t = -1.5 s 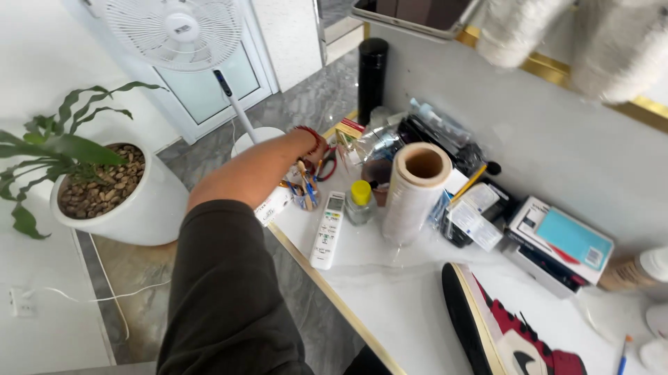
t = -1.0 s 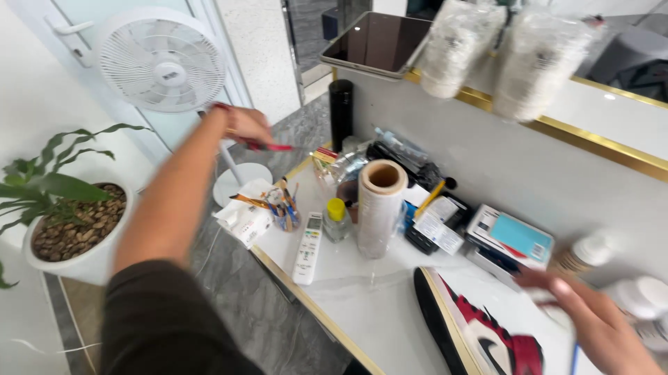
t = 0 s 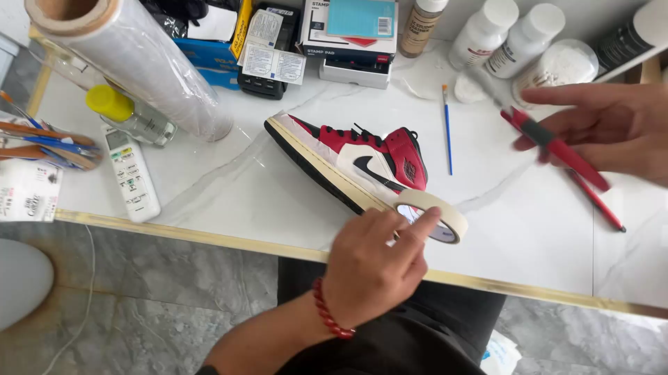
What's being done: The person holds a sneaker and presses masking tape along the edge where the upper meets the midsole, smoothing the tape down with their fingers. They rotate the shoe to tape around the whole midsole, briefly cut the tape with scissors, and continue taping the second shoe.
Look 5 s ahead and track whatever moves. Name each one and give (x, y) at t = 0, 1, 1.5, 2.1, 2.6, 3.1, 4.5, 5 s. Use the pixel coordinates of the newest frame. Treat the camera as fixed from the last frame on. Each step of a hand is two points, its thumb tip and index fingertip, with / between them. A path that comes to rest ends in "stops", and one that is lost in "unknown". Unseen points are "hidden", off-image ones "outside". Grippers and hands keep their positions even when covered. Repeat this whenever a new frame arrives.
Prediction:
red-handled scissors: (538, 133) (410, 112) (427, 118) (566, 147) (647, 180) outside hidden hidden
masking tape roll: (431, 217) (428, 235) (429, 238) (323, 216) (443, 218) (517, 208) (543, 164) (543, 164)
red, white and black sneaker: (353, 165) (353, 165) (353, 165) (353, 165) (353, 165) (353, 165) (354, 174) (349, 178)
left hand: (416, 238)/(425, 204) (425, 230)/(424, 198) (426, 227)/(427, 205) (362, 236)/(362, 219) (495, 270)/(506, 270) (552, 258)/(563, 263) (368, 199)/(363, 174) (361, 196)/(363, 186)
right hand: (552, 157)/(521, 108) (480, 162)/(452, 167) (500, 161)/(465, 165) (532, 197)/(547, 168) (562, 194)/(578, 170) (665, 211)/outside (384, 195)/(375, 181) (382, 210)/(378, 201)

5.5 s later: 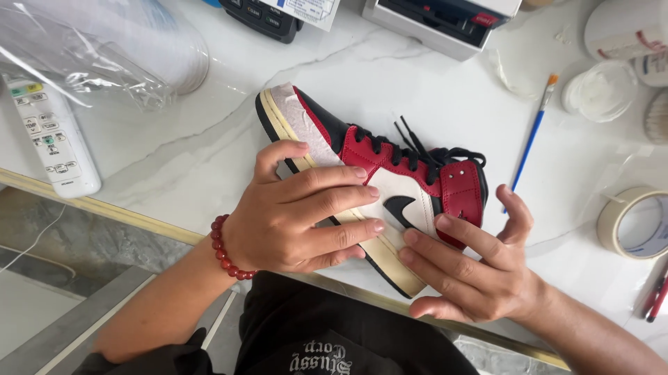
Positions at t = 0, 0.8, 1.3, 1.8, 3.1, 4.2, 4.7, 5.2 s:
red, white and black sneaker: (378, 187) (389, 189) (372, 185) (368, 305) (367, 371) outside (425, 374) (419, 355)
left hand: (369, 253)/(376, 227) (343, 187)/(340, 126) (285, 131)/(293, 101) outside/(307, 306) outside outside outside outside/(567, 359)
right hand: (404, 312)/(403, 248) (369, 318)/(371, 214) (325, 334)/(336, 227) outside outside outside/(477, 371) outside/(470, 320) outside/(463, 312)

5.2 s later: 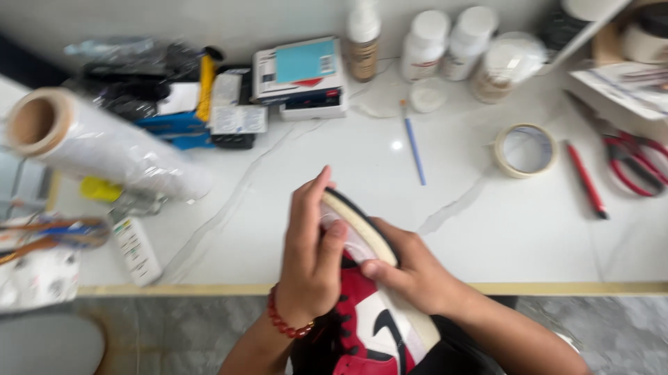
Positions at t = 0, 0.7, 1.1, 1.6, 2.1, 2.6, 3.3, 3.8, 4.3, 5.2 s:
masking tape roll: (525, 151) (525, 151) (525, 151) (525, 151) (525, 151) (525, 151) (525, 151) (525, 151) (525, 151) (471, 181)
red, white and black sneaker: (374, 292) (409, 275) (365, 178) (373, 183) (392, 189) (416, 151) outside outside hidden hidden
red, white and black sneaker: hidden hidden hidden hidden hidden outside outside outside (655, 212) (351, 236)
left hand: (338, 219)/(326, 169) (318, 183)/(351, 186) (261, 162)/(278, 155) (267, 183)/(284, 173) (269, 173)/(301, 161) (333, 189)/(334, 124) (411, 216)/(417, 186) (403, 232)/(414, 193) (389, 210)/(382, 185) (337, 167)/(350, 173)
right hand: (365, 263)/(356, 225) (414, 207)/(368, 237) (453, 211)/(432, 163) (414, 205)/(438, 159) (453, 217)/(469, 149) (512, 174)/(521, 90) outside outside (623, 289)/outside (495, 143)/(496, 138)

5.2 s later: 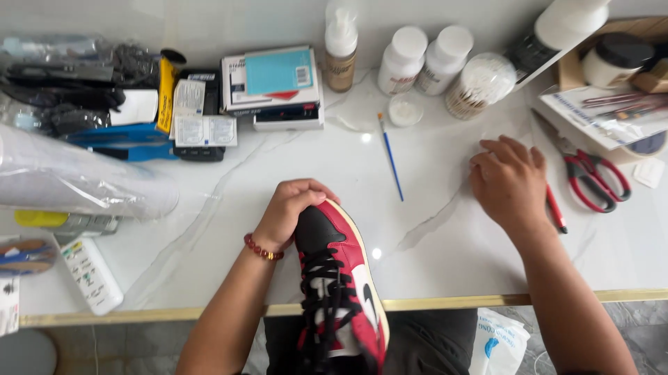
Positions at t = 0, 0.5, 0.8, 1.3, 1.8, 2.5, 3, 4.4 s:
masking tape roll: (455, 213) (420, 233) (414, 245) (439, 249) (441, 311) (415, 347) outside outside
red, white and black sneaker: (339, 292) (320, 290) (322, 295) (327, 306) (320, 290) (319, 274) stops
left hand: (317, 195)/(331, 200) (319, 199)/(339, 200) (320, 206)/(344, 210) (339, 226)/(348, 216) (245, 211)/(268, 200) (260, 203)/(268, 183) (384, 372)/(375, 342) outside
right hand: (476, 169)/(477, 164) (424, 210)/(415, 209) (408, 219)/(404, 225) (421, 216)/(423, 227) (416, 278)/(422, 289) (386, 321)/(381, 329) (381, 353)/(393, 353) outside

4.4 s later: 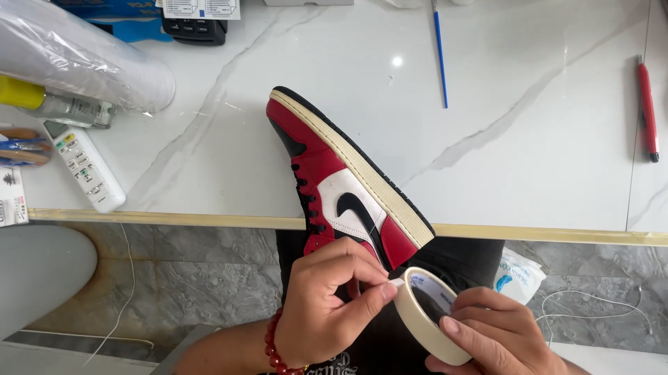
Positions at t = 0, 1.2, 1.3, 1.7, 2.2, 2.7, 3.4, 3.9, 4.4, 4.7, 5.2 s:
masking tape roll: (431, 315) (467, 254) (465, 254) (465, 253) (464, 252) (462, 254) (461, 253) (456, 258) (464, 253) stops
red, white and black sneaker: (342, 187) (353, 174) (352, 175) (353, 173) (352, 173) (350, 173) stops
left hand: (391, 287)/(382, 289) (403, 205)/(399, 198) (403, 202)/(399, 197) (404, 203)/(398, 196) (404, 202)/(396, 197) (401, 199)/(393, 197) stops
right hand: (428, 362)/(448, 315) (443, 285)/(419, 225) (440, 284)/(419, 226) (440, 286)/(414, 224) (441, 283)/(414, 224) (440, 286)/(413, 224) (437, 284)/(412, 225) (437, 289)/(416, 234) (444, 286)/(412, 228) stops

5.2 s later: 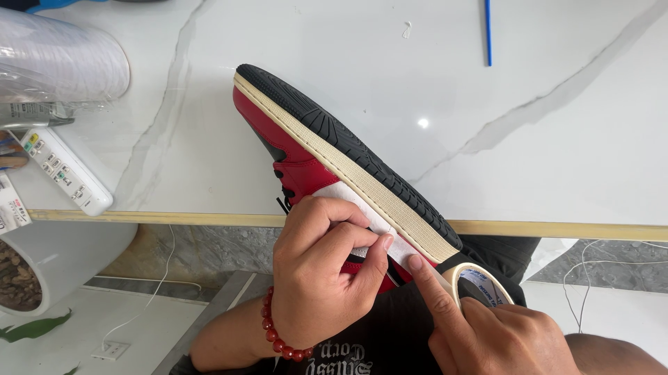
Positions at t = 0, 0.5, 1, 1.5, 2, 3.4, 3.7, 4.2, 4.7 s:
left hand: (387, 236)/(371, 244) (390, 236)/(373, 242) (387, 235)/(373, 242) (388, 234)/(374, 243) (388, 232)/(371, 241) (403, 260)/(395, 237) (395, 269)/(393, 234) (393, 258)/(394, 239) (396, 273)/(391, 244)

